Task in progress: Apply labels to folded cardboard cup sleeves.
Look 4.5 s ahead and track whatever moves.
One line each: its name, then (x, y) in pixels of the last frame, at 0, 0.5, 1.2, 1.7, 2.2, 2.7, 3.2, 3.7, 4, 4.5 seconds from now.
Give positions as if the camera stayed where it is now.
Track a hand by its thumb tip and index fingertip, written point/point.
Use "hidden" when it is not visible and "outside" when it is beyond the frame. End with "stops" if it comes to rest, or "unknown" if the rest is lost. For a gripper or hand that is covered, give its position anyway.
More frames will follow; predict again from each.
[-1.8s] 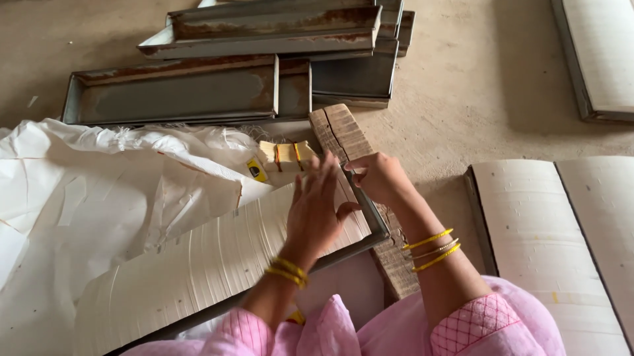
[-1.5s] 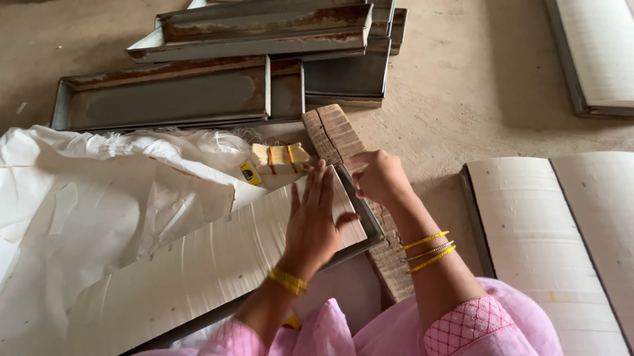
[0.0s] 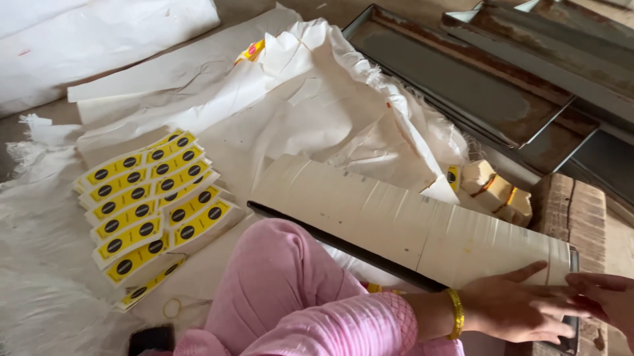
bunch of yellow printed cup sleeves: (176, 165) (176, 165) (176, 165) (176, 165) (176, 165) (178, 168) (175, 165) (180, 157) (217, 137) (260, 279)
left hand: (551, 348)/(578, 335) (220, 210)/(217, 195) (195, 201)/(177, 181) (228, 176)/(193, 160) (203, 179)/(194, 171) (178, 181)/(177, 173) (155, 183)/(141, 167) (150, 183)/(135, 165) (152, 189)/(138, 170) (237, 241)/(250, 244)

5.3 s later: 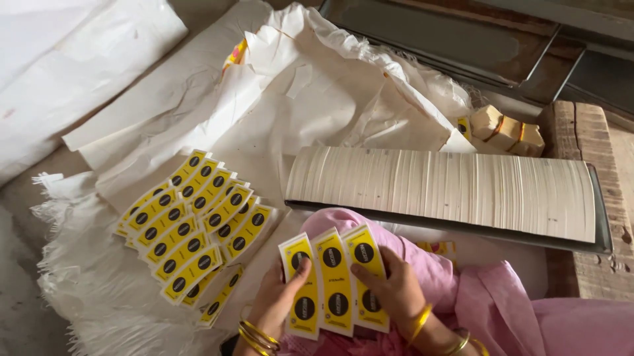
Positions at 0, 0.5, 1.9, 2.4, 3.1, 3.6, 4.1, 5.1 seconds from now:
bunch of yellow printed cup sleeves: (334, 282) (370, 274) (436, 271) (335, 262) (336, 265) (331, 269) (322, 261) (559, 176)
left hand: (308, 263)/(308, 257) (356, 279)/(343, 266) (418, 260)/(405, 224) (315, 279)/(291, 242) (303, 281)/(286, 243) (319, 234)/(311, 216) (249, 230)/(261, 211) (516, 152)/(546, 149)
right hand: (356, 266)/(362, 255) (406, 253)/(402, 253) (434, 256)/(425, 240) (342, 274)/(331, 243) (331, 276)/(331, 248) (405, 237)/(352, 226) (344, 272)/(334, 244) (552, 204)/(556, 186)

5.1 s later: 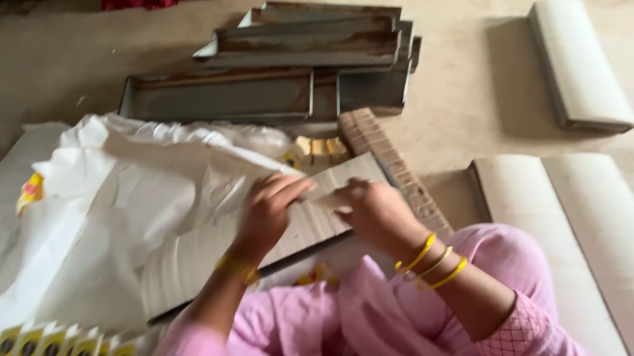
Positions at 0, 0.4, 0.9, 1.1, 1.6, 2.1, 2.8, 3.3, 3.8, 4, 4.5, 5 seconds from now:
bunch of yellow printed cup sleeves: (322, 201) (396, 168) (387, 178) (389, 180) (389, 179) (390, 180) hidden hidden hidden hidden hidden hidden
left hand: (290, 195)/(306, 185) (382, 149)/(396, 147) (372, 158)/(385, 161) (377, 159)/(386, 162) (374, 163)/(389, 159) (360, 162)/(351, 175) (398, 189)/(377, 154) (411, 221)/(393, 173) (403, 206)/(385, 168) (388, 180)/(375, 157) (370, 165)/(348, 128) (388, 166)/(367, 137)
right hand: (337, 218)/(333, 204) (403, 177)/(406, 172) (389, 187)/(396, 185) (387, 187)/(395, 179) (393, 179)/(394, 185) (391, 180)/(395, 181) (406, 171)/(392, 171) (400, 185)/(387, 185) (391, 186)/(388, 176) (390, 186)/(388, 179) (387, 186)/(390, 182) (392, 184)/(390, 182)

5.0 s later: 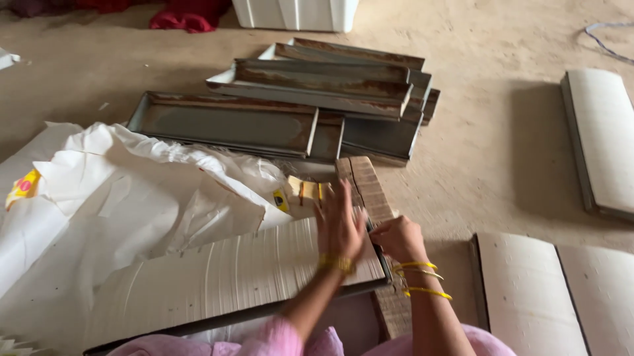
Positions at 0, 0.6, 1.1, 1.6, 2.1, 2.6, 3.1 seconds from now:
left hand: (367, 218)/(347, 187) (330, 283)/(331, 250) outside outside outside outside outside

